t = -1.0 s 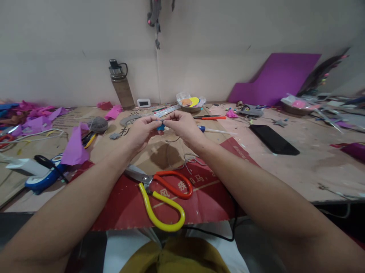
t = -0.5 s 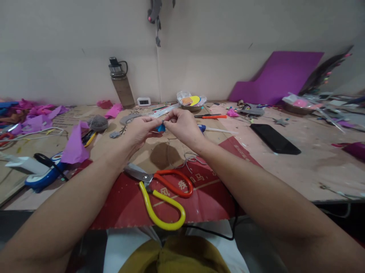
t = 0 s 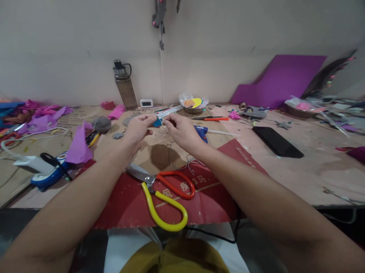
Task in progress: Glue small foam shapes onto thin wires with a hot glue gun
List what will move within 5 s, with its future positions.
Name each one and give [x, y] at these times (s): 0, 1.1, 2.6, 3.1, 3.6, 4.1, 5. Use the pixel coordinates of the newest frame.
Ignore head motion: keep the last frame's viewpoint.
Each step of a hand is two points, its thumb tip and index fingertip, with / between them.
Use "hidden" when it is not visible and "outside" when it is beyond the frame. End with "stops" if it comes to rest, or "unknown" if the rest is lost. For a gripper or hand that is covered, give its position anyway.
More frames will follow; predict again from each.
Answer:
small blue foam star: [157, 123] [139, 114] [159, 119] stops
blue hot glue gun: [200, 132] [200, 132] [192, 114] stops
thin grey string: [189, 159] [195, 160] [181, 149] stops
left hand: [158, 117]/[157, 120] [139, 108]/[135, 111] [158, 117]/[159, 118] [161, 119]/[162, 119] [160, 118]/[161, 119] [160, 118]/[159, 118] [161, 118]/[157, 118]
right hand: [166, 121]/[164, 126] [205, 155]/[209, 162] [188, 131]/[188, 122] [187, 132]/[185, 126] stops

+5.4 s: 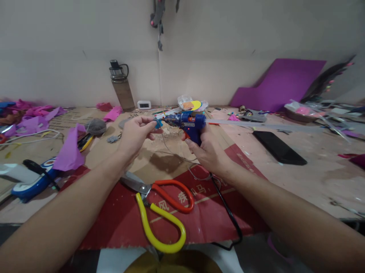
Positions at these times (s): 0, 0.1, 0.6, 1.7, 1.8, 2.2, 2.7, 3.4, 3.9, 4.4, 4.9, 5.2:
small blue foam star: [159, 124] [159, 123] [160, 125] [159, 123] [160, 124] [162, 125] [161, 124] [165, 126] [165, 127] [165, 128] stops
blue hot glue gun: [190, 122] [190, 122] [190, 122] [194, 119] [195, 118] [196, 132] [202, 137] [202, 137] [202, 137] hidden hidden hidden
left hand: [158, 123]/[154, 122] [158, 123]/[154, 122] [159, 123]/[154, 122] [159, 122]/[155, 122] [159, 124]/[155, 123] [161, 126]/[157, 124] [160, 125]/[157, 123] [164, 124]/[164, 124] [165, 123]/[163, 124] [166, 124]/[163, 125] stops

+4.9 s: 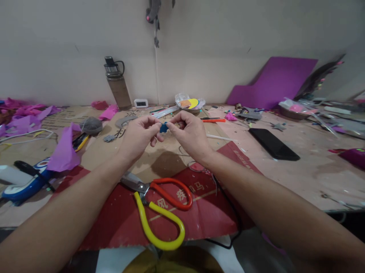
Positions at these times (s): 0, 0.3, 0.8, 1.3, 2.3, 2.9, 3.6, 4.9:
small blue foam star: [164, 128] [165, 127] [165, 127] [164, 129] [165, 130] [163, 131] [165, 129] [166, 135]
thin grey string: [182, 154] [183, 154] [183, 154] [183, 154] [184, 155] [184, 155] [185, 156] [191, 163]
left hand: [164, 124]/[160, 125] [165, 124]/[161, 125] [165, 126]/[165, 124] [165, 125]/[161, 127] [167, 127]/[164, 128] [166, 126]/[163, 129] [167, 130]/[166, 129] [166, 135]/[166, 138]
right hand: [169, 123]/[172, 126] [168, 122]/[168, 123] [169, 123]/[169, 125] [168, 124]/[168, 127] [169, 127]/[169, 128] [167, 127]/[165, 128] [168, 127]/[169, 129] [168, 132]/[170, 136]

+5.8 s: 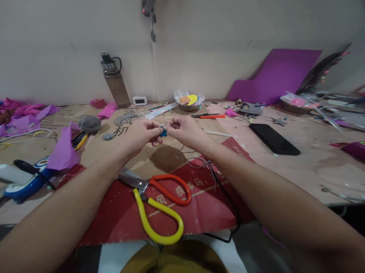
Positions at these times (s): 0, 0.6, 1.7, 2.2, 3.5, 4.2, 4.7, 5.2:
small blue foam star: [164, 133] [163, 133] [161, 137] [162, 138] [160, 135] [138, 118] [130, 113] [146, 115]
thin grey string: [189, 157] [190, 153] [189, 155] [190, 155] [190, 155] [197, 166] [176, 153] [170, 161]
left hand: [165, 131]/[164, 132] [165, 133]/[163, 135] [164, 134]/[160, 137] [166, 136]/[164, 137] [162, 131]/[160, 132] [138, 114]/[136, 114] [128, 110]/[125, 111] [145, 114]/[145, 114]
right hand: [166, 129]/[169, 131] [166, 126]/[172, 131] [164, 131]/[169, 136] [165, 132]/[169, 137] [164, 126]/[170, 130] [153, 141]/[155, 148] [179, 139]/[182, 149] [190, 136]/[193, 137]

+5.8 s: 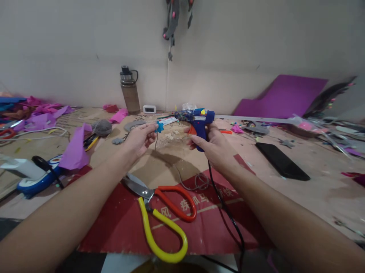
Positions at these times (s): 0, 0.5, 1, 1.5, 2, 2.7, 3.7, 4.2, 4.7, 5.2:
small blue foam star: [160, 127] [163, 129] [164, 130] [164, 130] [165, 129] [163, 128] [163, 131] [165, 130] [167, 131] [171, 137]
blue hot glue gun: [197, 121] [193, 126] [192, 127] [193, 127] [192, 127] [193, 127] [198, 125] [197, 145] [205, 143] [205, 143]
left hand: [159, 126]/[156, 127] [161, 127]/[159, 130] [164, 128]/[161, 130] [164, 128]/[160, 131] [164, 128]/[161, 131] [164, 127]/[160, 129] [164, 129]/[160, 131] [165, 132]/[165, 130] [162, 135]/[166, 129] [174, 133]/[171, 134]
right hand: [190, 135]/[194, 125] [188, 140]/[187, 129] [188, 142]/[187, 124] [189, 142]/[186, 123] [189, 142]/[186, 123] [189, 141]/[187, 125] [191, 138]/[191, 127] [196, 138]/[203, 145] [162, 133]/[172, 130] [174, 131]/[176, 135]

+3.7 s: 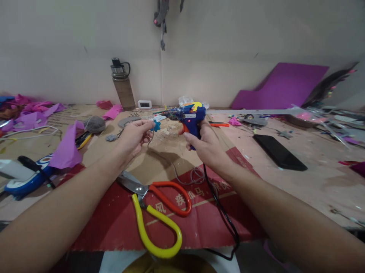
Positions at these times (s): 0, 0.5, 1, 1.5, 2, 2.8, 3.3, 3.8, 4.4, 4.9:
small blue foam star: [156, 126] [158, 124] [160, 126] [164, 131] [163, 131] [164, 132] [164, 131] [168, 130] [165, 132] [166, 134]
blue hot glue gun: [190, 118] [192, 139] [199, 136] [199, 136] [199, 136] [199, 136] [199, 136] [199, 136] [199, 136] hidden
left hand: [157, 124]/[153, 126] [157, 126]/[158, 125] [155, 130]/[159, 124] [167, 128]/[164, 129] [164, 127]/[161, 129] [163, 128]/[162, 129] [165, 127]/[162, 128] [165, 125]/[164, 127] [167, 125]/[164, 131] [165, 132]/[163, 133]
right hand: [185, 132]/[185, 121] [191, 132]/[198, 139] [154, 128]/[165, 124] [167, 126]/[170, 129] [167, 126]/[169, 133] [166, 127]/[171, 135] [166, 126]/[171, 135] [168, 124]/[171, 130] [166, 130]/[168, 130] [166, 131]/[168, 133]

